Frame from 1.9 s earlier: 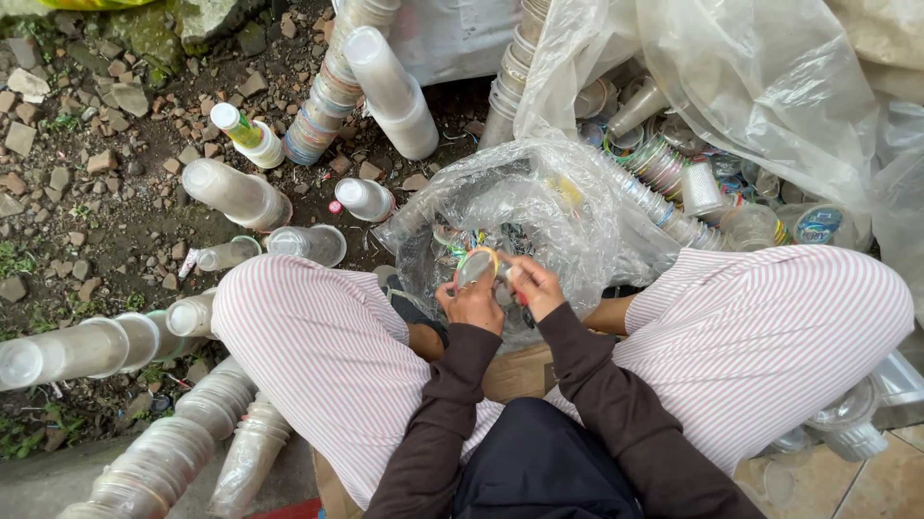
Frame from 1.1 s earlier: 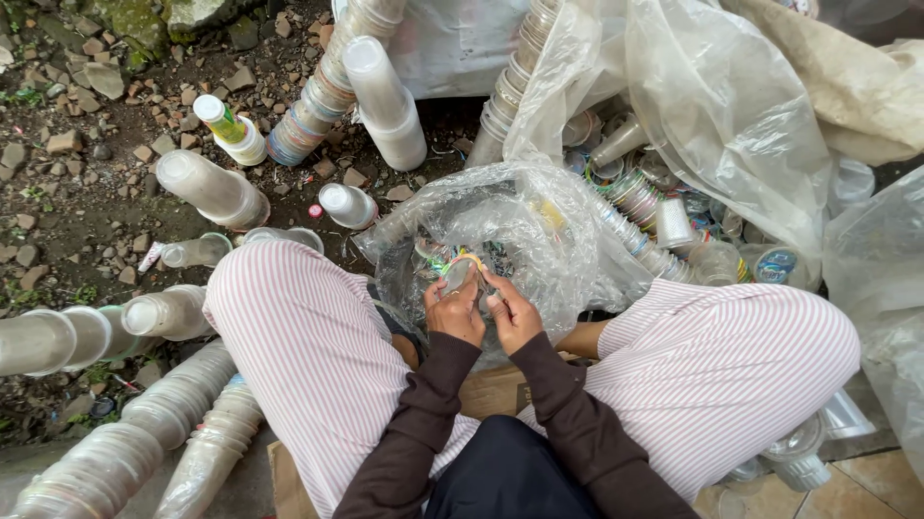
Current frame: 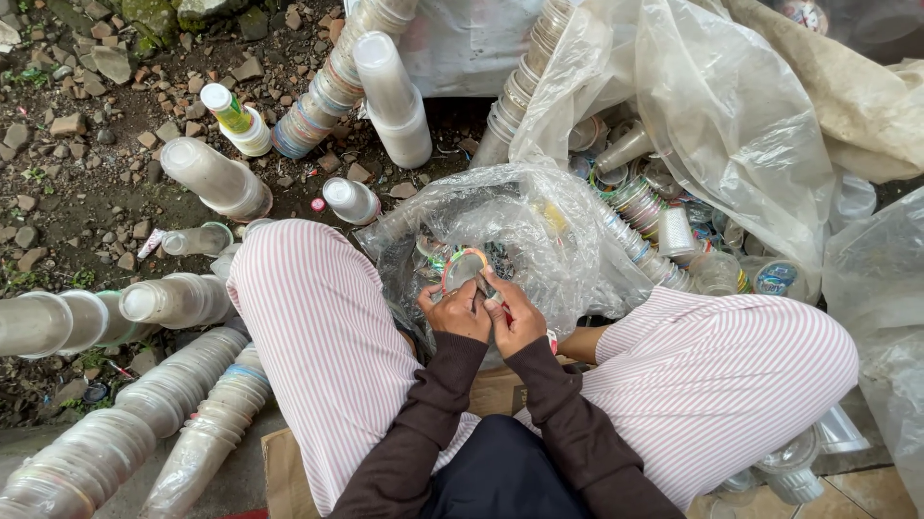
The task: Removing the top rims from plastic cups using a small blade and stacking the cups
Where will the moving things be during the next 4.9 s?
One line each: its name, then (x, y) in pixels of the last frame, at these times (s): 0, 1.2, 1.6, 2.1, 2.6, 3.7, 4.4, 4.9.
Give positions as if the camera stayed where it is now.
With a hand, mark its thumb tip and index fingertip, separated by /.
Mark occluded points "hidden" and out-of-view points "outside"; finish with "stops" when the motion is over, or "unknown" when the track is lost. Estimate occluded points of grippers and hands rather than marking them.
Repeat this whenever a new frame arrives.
utility knife with red, white and blue handle: (497, 303) (498, 300) (496, 294) (507, 304) (520, 283) (500, 295) (510, 311) (497, 296)
left hand: (476, 296)/(482, 291) (473, 288)/(475, 283) (477, 298)/(480, 286) (481, 292)/(485, 282) (478, 285)/(470, 272) (477, 297)/(482, 275) (483, 296)/(479, 268) (471, 301)/(476, 268)
right hand: (487, 302)/(485, 275) (490, 302)/(487, 267) (492, 299)/(487, 277) (510, 276)/(503, 268) (520, 271)/(509, 258) (493, 292)/(485, 261) (512, 277)/(497, 267) (491, 295)/(484, 269)

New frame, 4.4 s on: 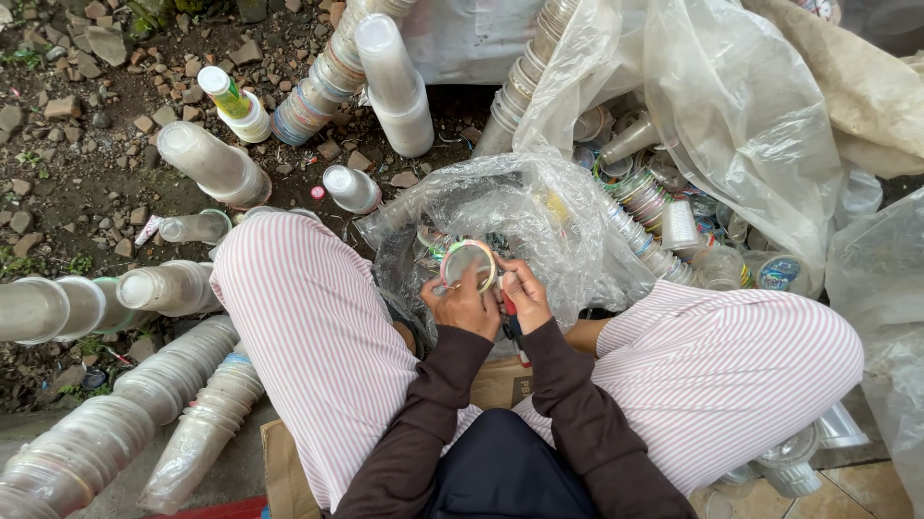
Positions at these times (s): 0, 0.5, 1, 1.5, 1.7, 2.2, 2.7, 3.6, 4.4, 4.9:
utility knife with red, white and blue handle: (510, 307) (497, 292) (512, 301) (495, 295) (495, 295) (503, 291) (499, 292) (498, 285) (517, 281) (517, 277)
left hand: (483, 292)/(480, 264) (471, 297)/(477, 264) (476, 294)/(479, 269) (471, 294)/(482, 277) (472, 294)/(483, 286) (462, 294)/(473, 265) (462, 292)/(470, 274) (468, 293)/(480, 282) (471, 294)/(472, 283) (484, 280)/(474, 287)
right hand: (512, 273)/(497, 263) (492, 292)/(484, 265) (513, 271)/(499, 249) (488, 296)/(484, 265) (488, 292)/(483, 269) (493, 294)/(492, 260) (487, 298)/(494, 275) (484, 287)/(494, 279) (514, 276)/(515, 272) (515, 278)/(513, 264)

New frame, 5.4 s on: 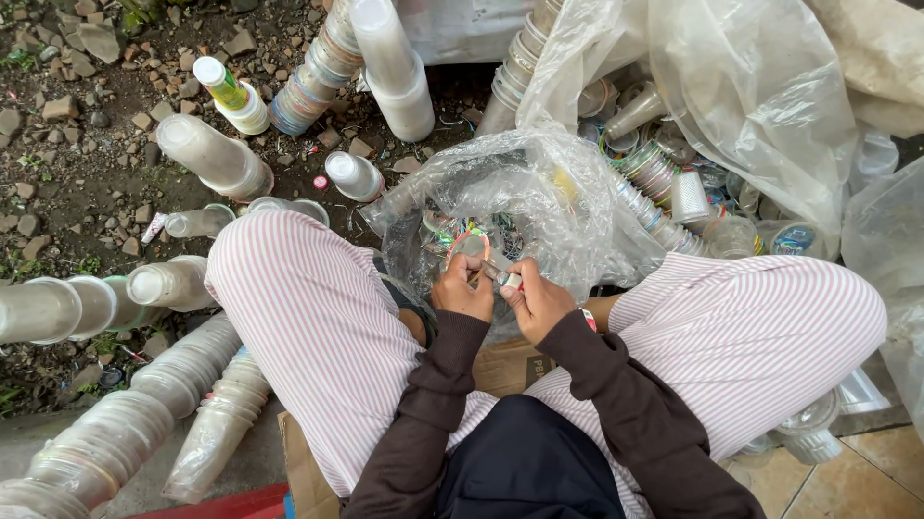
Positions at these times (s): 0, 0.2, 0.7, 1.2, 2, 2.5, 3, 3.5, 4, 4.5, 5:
clear plastic cup with colorful rim: (468, 251) (469, 252) (471, 264) (468, 259) (474, 268) (459, 259) (479, 259) (461, 262) (459, 261) (456, 265) (446, 264)
utility knife with red, white and blue handle: (513, 281) (510, 280) (512, 268) (509, 279) (514, 263) (504, 281) (523, 253) (495, 281) stops
left hand: (484, 270)/(481, 273) (483, 272)/(480, 272) (495, 282)/(491, 287) (483, 276)/(481, 289) (495, 288)/(489, 299) (478, 277)/(472, 281) (494, 285)/(489, 291) (480, 280)/(474, 257) (474, 281)/(473, 284) (472, 278)/(468, 287) (465, 276)/(467, 283)
right hand: (504, 288)/(511, 273) (502, 285)/(512, 270) (504, 269)/(513, 261) (501, 280)/(508, 271) (505, 267)/(512, 261) (498, 285)/(502, 275) (518, 253)/(522, 248) (490, 284)/(494, 274) (485, 290)/(497, 271) (493, 284)/(496, 275) (487, 291)/(497, 280)

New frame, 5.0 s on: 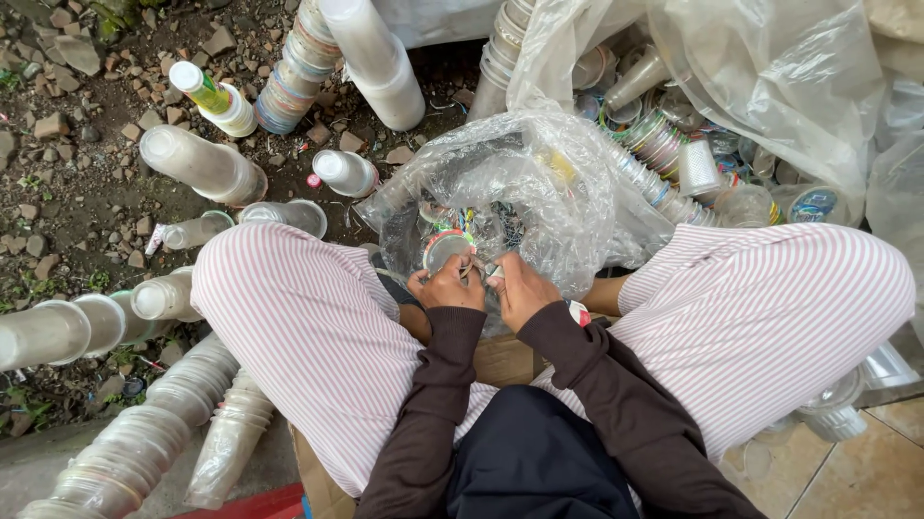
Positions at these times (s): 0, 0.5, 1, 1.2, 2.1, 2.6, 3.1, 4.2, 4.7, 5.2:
clear plastic cup with colorful rim: (448, 254) (456, 253) (453, 248) (458, 249) (456, 247) (461, 248) (461, 247) (467, 241) (458, 246) (451, 246)
utility knife with red, white and blue handle: (498, 274) (500, 259) (501, 267) (502, 265) (500, 269) (501, 267) (499, 258) (534, 239) (498, 266) (501, 270)
left hand: (468, 264)/(470, 272) (475, 268)/(471, 268) (470, 265)/(467, 265) (472, 267)/(471, 267) (473, 265)/(467, 270) (477, 267)/(475, 273) (481, 259)/(482, 270) (479, 261)/(482, 266) (478, 264)/(465, 244) (470, 259)/(467, 259)
right hand: (490, 278)/(499, 266) (496, 255)/(496, 253) (496, 268)/(499, 260) (496, 265)/(501, 255) (491, 272)/(498, 258) (493, 269)/(502, 256) (493, 259)/(502, 253) (512, 236)/(519, 240) (483, 275)/(492, 257) (486, 277)/(494, 261)

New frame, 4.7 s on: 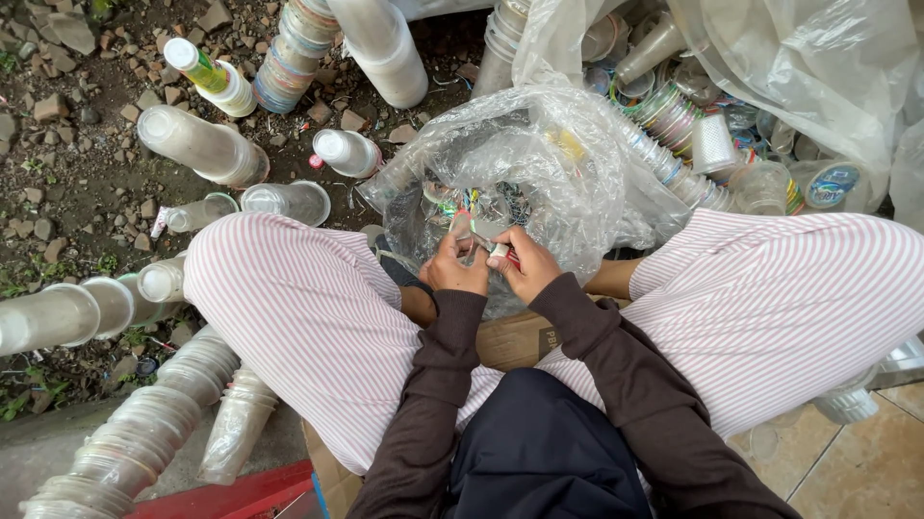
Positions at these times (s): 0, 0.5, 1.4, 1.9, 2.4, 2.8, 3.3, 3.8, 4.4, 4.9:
clear plastic cup with colorful rim: (461, 232) (453, 233) (465, 236) (452, 225) (450, 228) (470, 232) (497, 209) (444, 220) stops
utility knife with red, white and blue handle: (502, 252) (505, 256) (515, 238) (509, 254) (513, 251) (524, 224) (554, 226) (515, 244) (501, 261) (529, 253)
left hand: (481, 251)/(467, 230) (473, 245)/(470, 245) (480, 254)/(487, 254) (467, 242)/(473, 250) (465, 246)/(470, 251) (483, 252)/(484, 258) (501, 241)/(456, 207) (458, 236)/(466, 236) (457, 245)/(444, 227) (453, 246)/(449, 242)
right hand: (487, 261)/(496, 243) (490, 264)/(497, 247) (503, 238)/(508, 232) (495, 262)/(506, 247) (499, 256)/(509, 247) (515, 219)/(519, 224) (527, 218)/(531, 220) (508, 241)/(511, 233) (486, 266)/(494, 249) (494, 259)/(504, 238)

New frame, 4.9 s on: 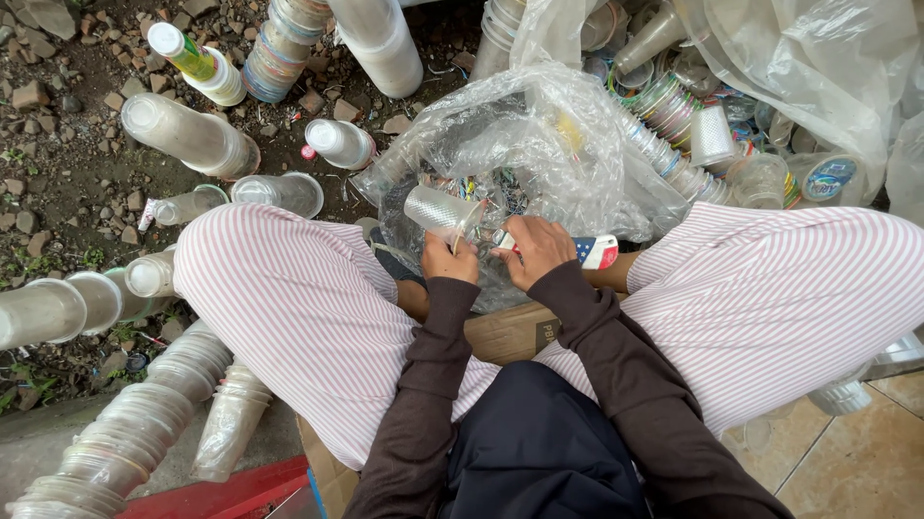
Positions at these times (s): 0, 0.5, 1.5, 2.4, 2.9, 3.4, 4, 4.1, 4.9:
clear plastic cup with colorful rim: (443, 213) (443, 214) (484, 222) (455, 216) (475, 224) (468, 219) (461, 216) (462, 218) (480, 224)
utility knife with red, white and blue handle: (531, 245) (535, 227) (538, 228) (512, 240) (525, 219) (521, 233) (519, 235) (518, 233) (541, 224)
left hand: (454, 238)/(450, 234) (452, 233)/(456, 239) (473, 236)/(434, 209) (480, 235)/(476, 243) (493, 242)/(494, 253) (486, 240)/(483, 248) (479, 235)/(478, 245) (480, 237)/(482, 245) (482, 249)/(498, 243)
right hand: (496, 251)/(506, 230) (507, 229)/(515, 213) (508, 226)/(515, 231) (497, 244)/(503, 229) (516, 216)/(522, 208) (511, 234)/(518, 224) (507, 237)/(515, 227) (505, 236)/(515, 226) (516, 228)/(519, 231)

